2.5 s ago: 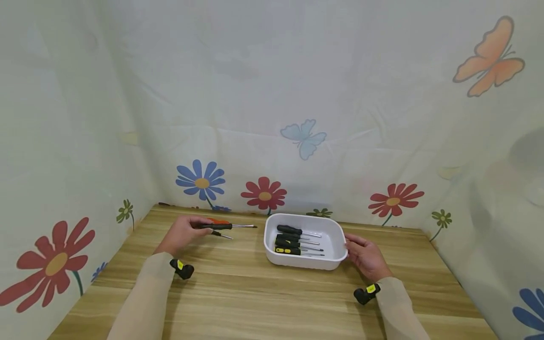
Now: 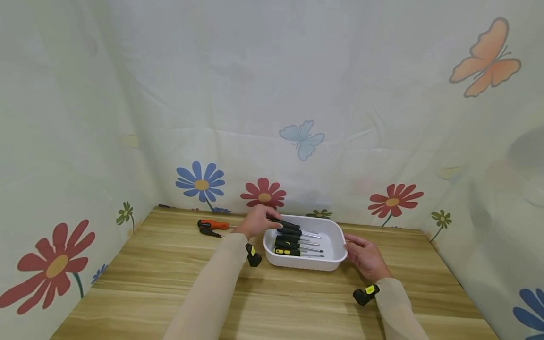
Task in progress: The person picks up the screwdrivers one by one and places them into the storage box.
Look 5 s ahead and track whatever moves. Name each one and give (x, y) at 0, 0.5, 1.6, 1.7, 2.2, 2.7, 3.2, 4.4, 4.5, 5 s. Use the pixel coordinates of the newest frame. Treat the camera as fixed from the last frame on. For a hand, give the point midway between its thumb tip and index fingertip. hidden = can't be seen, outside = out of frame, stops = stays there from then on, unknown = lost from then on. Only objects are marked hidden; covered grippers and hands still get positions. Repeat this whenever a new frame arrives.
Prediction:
dark-handled screwdriver: (292, 226) (296, 231) (295, 236) stops
left hand: (278, 222) (283, 225) (282, 231) (282, 232) (282, 232) (282, 230) (276, 221) (228, 226) (224, 227) (212, 229)

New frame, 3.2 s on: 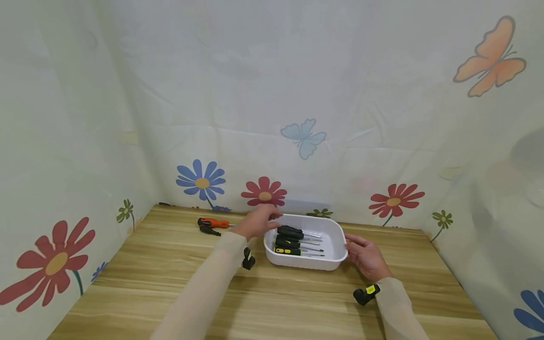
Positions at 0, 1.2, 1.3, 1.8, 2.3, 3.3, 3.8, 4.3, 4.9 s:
small black screwdriver: (213, 232) (213, 232) (213, 232) (214, 231) (214, 232) (215, 230) (215, 232) (221, 226) (241, 220)
left hand: (276, 220) (228, 225) (224, 226) (212, 228) (208, 229) (207, 231) (210, 232) (216, 225) (235, 219)

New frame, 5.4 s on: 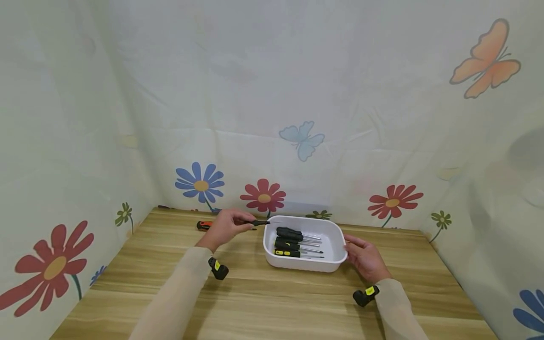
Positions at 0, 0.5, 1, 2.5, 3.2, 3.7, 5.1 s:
small black screwdriver: (258, 223) (278, 228) (289, 235) (292, 241) stops
left hand: (250, 222) (266, 226) (277, 230) (281, 238) (280, 236) (278, 234) (232, 222)

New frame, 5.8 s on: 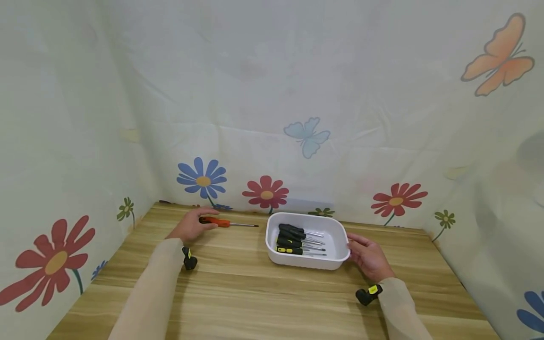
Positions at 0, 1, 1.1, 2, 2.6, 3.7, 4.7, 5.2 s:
orange-handled screwdriver: (224, 223) (224, 223) (224, 223) (225, 217) (235, 216) (271, 229) (297, 238) (302, 242)
left hand: (215, 219) (210, 221) (210, 221) (212, 216) (219, 215) (253, 225) (279, 232) (286, 238)

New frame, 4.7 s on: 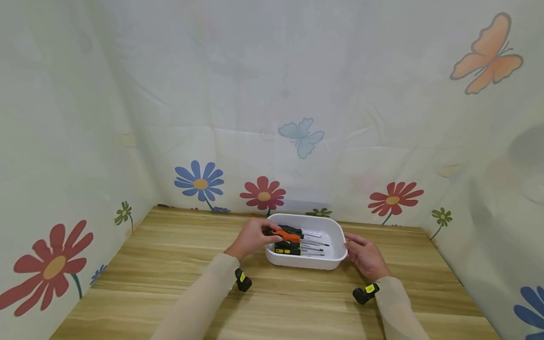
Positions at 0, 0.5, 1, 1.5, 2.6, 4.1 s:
orange-handled screwdriver: (294, 238) (299, 242) (298, 245) (299, 248) (299, 249) (301, 253)
left hand: (276, 233) (284, 238) (283, 241) (285, 246) (283, 243) (281, 249)

